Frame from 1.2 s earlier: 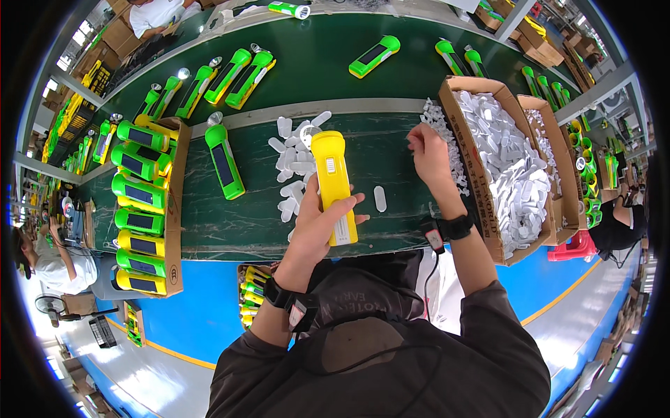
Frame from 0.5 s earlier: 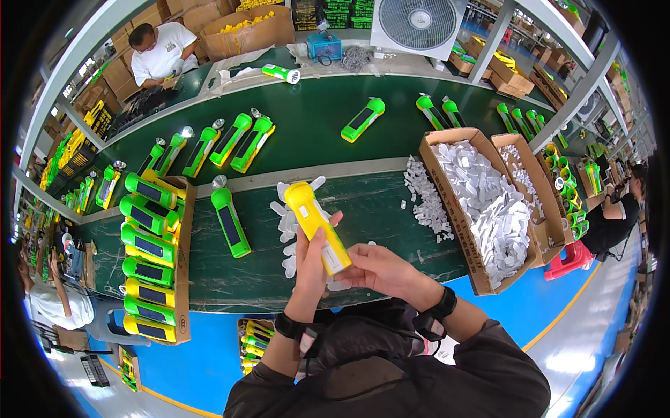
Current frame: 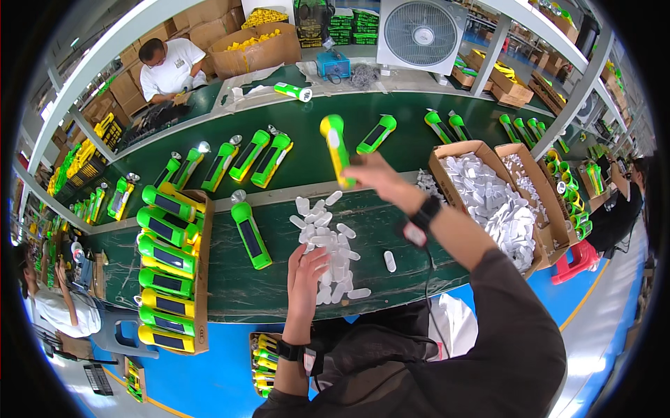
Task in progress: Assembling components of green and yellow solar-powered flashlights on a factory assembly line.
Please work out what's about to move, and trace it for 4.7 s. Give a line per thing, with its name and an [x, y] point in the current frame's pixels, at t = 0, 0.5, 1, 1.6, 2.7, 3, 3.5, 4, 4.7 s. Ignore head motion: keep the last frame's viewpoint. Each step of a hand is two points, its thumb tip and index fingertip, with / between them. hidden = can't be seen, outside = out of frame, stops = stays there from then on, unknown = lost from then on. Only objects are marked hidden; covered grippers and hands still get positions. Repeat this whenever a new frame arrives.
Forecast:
green and yellow solar flashlight: [337, 152] [359, 133] stops
green and yellow solar flashlight: [377, 135] [379, 132] [370, 142] [355, 239] [356, 242] [356, 241] [353, 240] [349, 248] [341, 254]
white oval plastic cover: [389, 261] [389, 261] [389, 261] hidden hidden hidden hidden hidden [391, 244]
left hand: [302, 258]/[308, 243] [273, 288]/[272, 270] [284, 277]/[285, 263] [329, 232]/[358, 219] [331, 236]/[346, 218] [332, 236]/[348, 220] [333, 234]/[346, 220] [359, 243]/[352, 230] [353, 252]/[341, 239]
right hand: [343, 171]/[345, 170] [355, 119]/[375, 115] [364, 145]/[375, 144] [361, 274]/[372, 235] [386, 252]/[380, 239] [387, 251]/[384, 234] [388, 252]/[381, 240] [380, 260]/[373, 252] [390, 251]/[395, 249]

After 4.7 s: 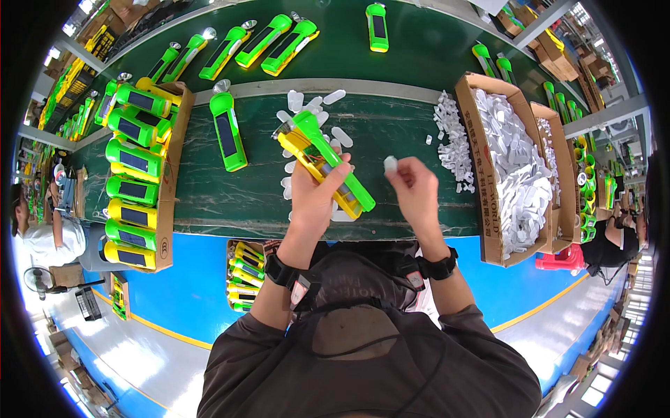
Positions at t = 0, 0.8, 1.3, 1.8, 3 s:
green and yellow solar flashlight: [327, 165] [333, 153] [332, 150] [330, 162] [327, 184]
white oval plastic cover: [390, 165] [327, 161] [326, 161] hidden hidden
left hand: [343, 165]/[330, 146] [362, 165]/[345, 144] [359, 165]/[342, 140] [320, 147]/[328, 137] [288, 151]/[332, 142]
right hand: [387, 173]/[394, 172] [337, 171]/[344, 170] [336, 175]/[340, 165] [354, 198]/[362, 169] [344, 235]/[352, 192]

